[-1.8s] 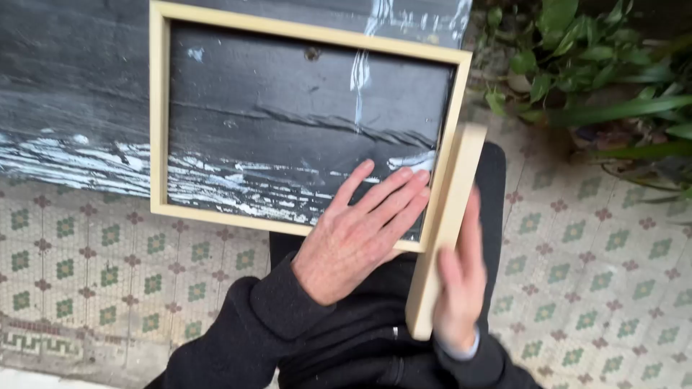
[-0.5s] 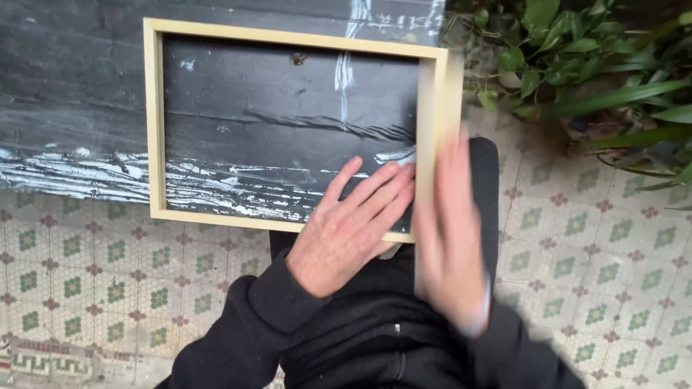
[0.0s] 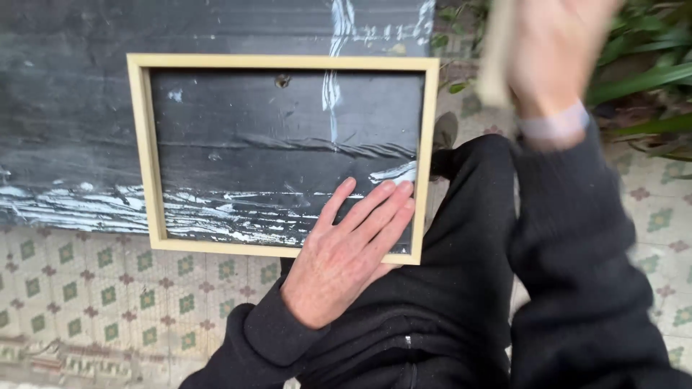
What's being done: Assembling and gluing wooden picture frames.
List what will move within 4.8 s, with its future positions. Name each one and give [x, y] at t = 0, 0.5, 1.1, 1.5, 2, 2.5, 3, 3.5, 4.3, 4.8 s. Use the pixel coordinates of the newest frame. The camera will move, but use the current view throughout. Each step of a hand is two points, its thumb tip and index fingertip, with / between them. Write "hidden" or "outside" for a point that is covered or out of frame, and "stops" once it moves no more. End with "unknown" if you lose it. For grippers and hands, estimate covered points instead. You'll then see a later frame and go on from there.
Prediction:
light wooden picture frame: [284, 158] [321, 136] [347, 104] [347, 104] [347, 104] [347, 104] [308, 113] [298, 118] stops
wooden sanding block: [497, 43] [565, 176] [560, 168] [565, 165] [555, 168] [530, 173] [447, 172] [456, 113] [461, 79] [461, 89]
left hand: [386, 269]/[410, 199] [411, 263]/[434, 186] [433, 166]/[436, 116] [471, 176]/[460, 84] [418, 224]/[430, 205] [443, 123]/[444, 14] [412, 239]/[428, 169] [406, 248]/[427, 179] stops
right hand: [538, 1]/[534, 11] [568, 177]/[589, 137] [560, 178]/[577, 143] [563, 177]/[581, 142] [553, 179]/[570, 144] [533, 188]/[551, 147] [462, 190]/[461, 132] [473, 147]/[477, 88] [486, 97]/[478, 46] [477, 98]/[487, 42]

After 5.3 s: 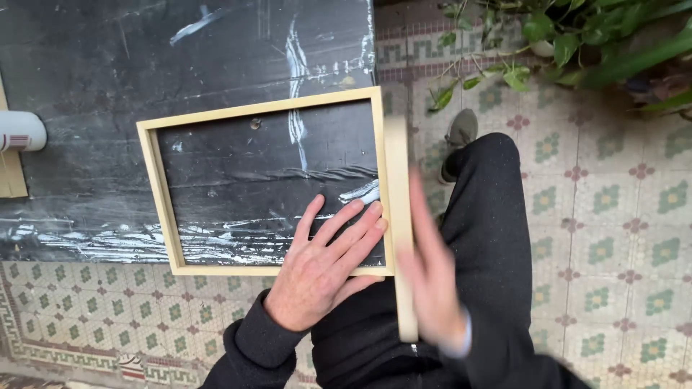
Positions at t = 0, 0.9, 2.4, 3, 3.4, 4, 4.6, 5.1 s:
light wooden picture frame: [272, 187] [274, 192] [323, 158] [323, 158] [323, 158] [299, 223] outside outside
wooden sanding block: [400, 229] [399, 249] [508, 212] [527, 198] [531, 208] [531, 215] [509, 213] [264, 123]
left hand: [376, 283]/[383, 221] [376, 285]/[378, 223] [367, 183]/[382, 184] [387, 271]/[392, 187] [381, 348]/[400, 327] [335, 319]/[344, 296] outside outside
right hand: [398, 239]/[416, 177] [397, 270]/[415, 206] [521, 207]/[525, 165] [542, 205]/[554, 157] [549, 218]/[563, 172] [545, 235]/[558, 184] [475, 264]/[476, 195] [258, 181]/[214, 152]

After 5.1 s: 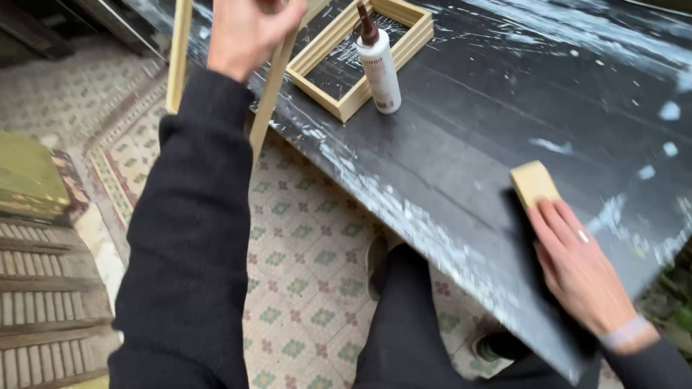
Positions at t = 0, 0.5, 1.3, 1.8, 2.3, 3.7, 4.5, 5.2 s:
light wooden picture frame: [227, 65] [259, 53] [309, 35] [389, 74] [409, 94] hidden hidden hidden
wooden sanding block: [543, 205] outside stops
short stack of wooden frames: [357, 56] [357, 56] [357, 56] [357, 56] [357, 56] outside [478, 48] [437, 74]
right hand: [540, 251]/[536, 209] [390, 164]/[392, 121] [359, 46]/[381, 39] [425, 85]/[440, 94] [452, 65]/[480, 67] [429, 37]/outside [468, 101]/[475, 102] [416, 94]/[435, 108]

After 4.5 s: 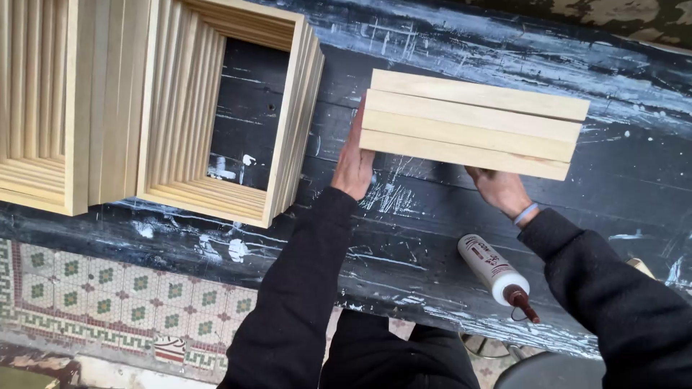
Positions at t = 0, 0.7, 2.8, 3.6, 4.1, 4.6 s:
short stack of wooden frames: [470, 124] [420, 133] [375, 114] stops
tall stack of wooden frames: [227, 108] [227, 108] [276, 163] [621, 99] [623, 110] [466, 281]
left hand: [373, 138]/[364, 101] [346, 137]/[344, 126] [271, 247]/[289, 221] [447, 179]/[425, 150] [472, 133]/[470, 140] [383, 206]/[392, 195]
right hand: [467, 169]/[467, 162] [447, 199]/[445, 185] unknown

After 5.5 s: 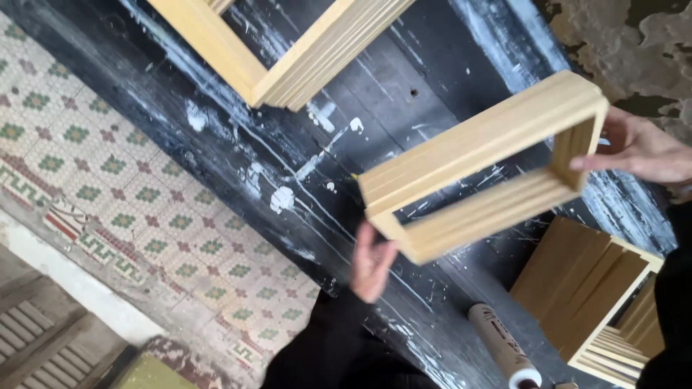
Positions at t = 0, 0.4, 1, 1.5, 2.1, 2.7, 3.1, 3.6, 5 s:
short stack of wooden frames: [481, 168] [468, 171] [471, 169] [456, 154] [422, 101] outside stops
tall stack of wooden frames: [600, 303] [600, 303] [600, 303] [600, 303] [600, 303] [600, 303] [597, 193] [569, 157] [518, 147]
left hand: [396, 242]/[378, 209] [370, 225]/[337, 178] [369, 214]/[343, 186] [371, 221]/[354, 195] [354, 179]/[343, 174] [538, 193]/[505, 169] [523, 151]/[498, 141] [457, 107]/[459, 111] [622, 231]/[649, 182]
right hand: [575, 161]/[574, 122] [568, 128]/[542, 111] [543, 153]/[532, 110] [537, 158]/[540, 137] [519, 73]/[531, 52] outside [625, 217]/[608, 210] [638, 193]/[613, 174] outside

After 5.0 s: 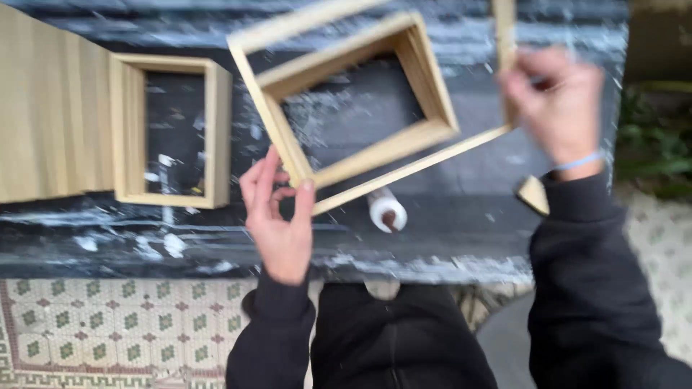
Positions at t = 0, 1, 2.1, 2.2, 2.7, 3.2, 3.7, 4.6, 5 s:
light wooden picture frame: [378, 92] [451, 262] [454, 254] [454, 254] [454, 254] [454, 254] [454, 254] [454, 254] [455, 263]
white glue bottle with brown nozzle: [386, 210] [386, 210] [391, 241] [388, 237] [373, 258] [475, 308] [622, 303] [637, 328] [611, 302]
left hand: [309, 183]/[277, 146] [388, 286]/[374, 270] [404, 264]/[389, 257] [405, 262]/[397, 257] [382, 322]/[374, 326] outside [585, 358]/[572, 337] [588, 368]/[587, 372] [512, 336]/[516, 332]
right hand: [508, 73]/[514, 61] [534, 270]/[548, 255] [485, 317]/[478, 304] [451, 311]/[442, 299] [397, 242]/[353, 254] [519, 329]/[463, 294] [671, 353]/[620, 315] [667, 335]/[628, 309] [649, 345]/[630, 297]

